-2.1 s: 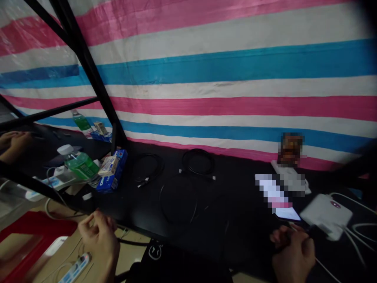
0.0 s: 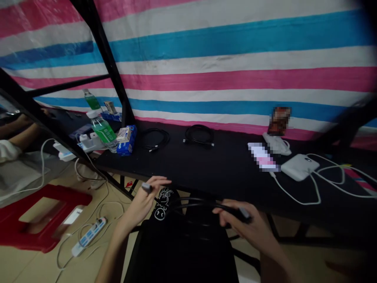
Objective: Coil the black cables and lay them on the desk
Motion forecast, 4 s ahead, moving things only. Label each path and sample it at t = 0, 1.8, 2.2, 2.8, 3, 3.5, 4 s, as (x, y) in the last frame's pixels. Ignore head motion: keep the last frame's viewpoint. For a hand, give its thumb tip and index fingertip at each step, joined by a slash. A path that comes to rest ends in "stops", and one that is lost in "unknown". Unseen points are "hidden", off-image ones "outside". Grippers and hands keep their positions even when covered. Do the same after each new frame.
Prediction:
black coiled cable: (194, 209) (217, 192) (207, 178) (190, 157) (193, 150) (202, 135) (202, 131)
right hand: (219, 212)/(215, 216) (244, 187)/(233, 186) (227, 158)/(222, 161) (196, 143)/(194, 138) (198, 136)/(199, 131) (213, 124)/(214, 125) (213, 131)/(222, 131)

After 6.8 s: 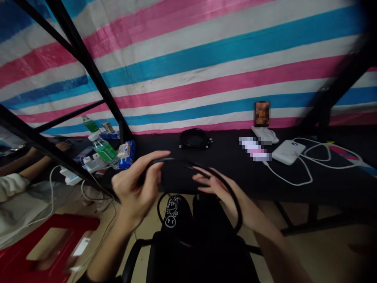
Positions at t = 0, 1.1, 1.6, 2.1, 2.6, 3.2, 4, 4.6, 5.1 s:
black coiled cable: (197, 200) (228, 163) (204, 155) (210, 149) (212, 160) (196, 152) (195, 137) stops
right hand: (213, 175)/(198, 174) (242, 164)/(241, 154) (216, 147)/(212, 149) (219, 145)/(213, 163) (227, 156)/(236, 149) (203, 147)/(211, 155) unknown

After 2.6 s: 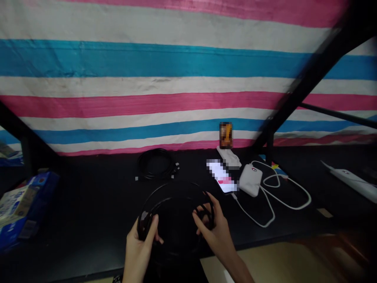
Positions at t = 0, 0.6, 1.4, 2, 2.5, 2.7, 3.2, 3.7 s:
black coiled cable: (157, 162) (157, 162) (157, 162) (157, 162) (157, 165) (150, 171) (90, 187) (79, 188)
black coiled cable: (176, 218) (152, 198) (156, 162) (156, 161) (156, 163) (148, 170) (88, 184) (77, 185)
black coiled cable: (155, 166) (155, 166) (155, 166) (155, 166) (156, 169) (149, 175) (89, 191) (78, 193)
left hand: (160, 219)/(155, 234) (140, 181)/(138, 176) (131, 169)/(125, 163) (133, 173)/(131, 166) (159, 183)/(157, 174) (146, 188)/(149, 180) (80, 209)/(82, 202) (109, 183)/(101, 184)
right hand: (195, 213)/(206, 193) (163, 192)/(175, 203) unknown

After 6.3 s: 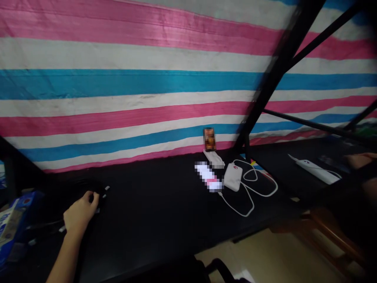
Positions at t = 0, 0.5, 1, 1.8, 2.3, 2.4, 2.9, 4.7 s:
black coiled cable: (74, 204) (75, 200) (69, 195) (75, 199) (65, 195) (73, 192) (139, 204) outside
left hand: (99, 194)/(95, 197) (100, 193)/(93, 194) (64, 177)/(57, 180) (51, 190)/(45, 189) (17, 178)/(27, 178) (24, 175)/(32, 175) (117, 202)/(118, 199) unknown

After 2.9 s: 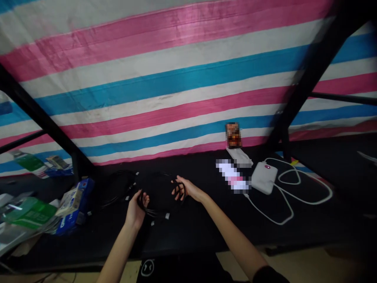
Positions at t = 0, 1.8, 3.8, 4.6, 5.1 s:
black coiled cable: (161, 196) outside (190, 220) (177, 169) (177, 181)
left hand: (143, 192)/(143, 189) outside (170, 203)/(170, 202) (166, 169)/(168, 178) (166, 175)/(161, 168)
right hand: (179, 176)/(171, 183) outside/(265, 281) unknown

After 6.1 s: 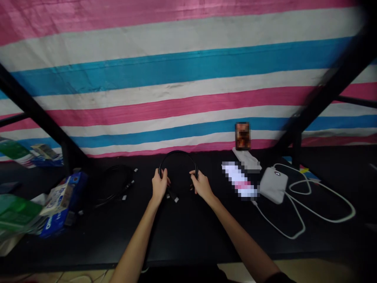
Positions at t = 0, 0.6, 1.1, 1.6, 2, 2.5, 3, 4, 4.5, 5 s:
black coiled cable: (111, 186) (111, 186) (111, 186) (111, 186) (111, 186) (115, 188) (112, 191) (113, 192) (123, 195) (138, 199)
left hand: (166, 169)/(164, 173) (165, 171)/(159, 168) (159, 173)/(157, 169) (163, 175)/(164, 173) (141, 176)/(134, 171) (134, 185)/(127, 183) (128, 196)/(122, 190) (129, 192)/(125, 187) unknown
right hand: (191, 176)/(189, 173) (189, 172)/(189, 170) (196, 173)/(193, 167) (194, 175)/(189, 173) (193, 175)/(188, 173) (193, 175)/(188, 173) (193, 175)/(188, 173) (190, 177)/(186, 176) (192, 177)/(187, 176) (181, 176)/(175, 180)

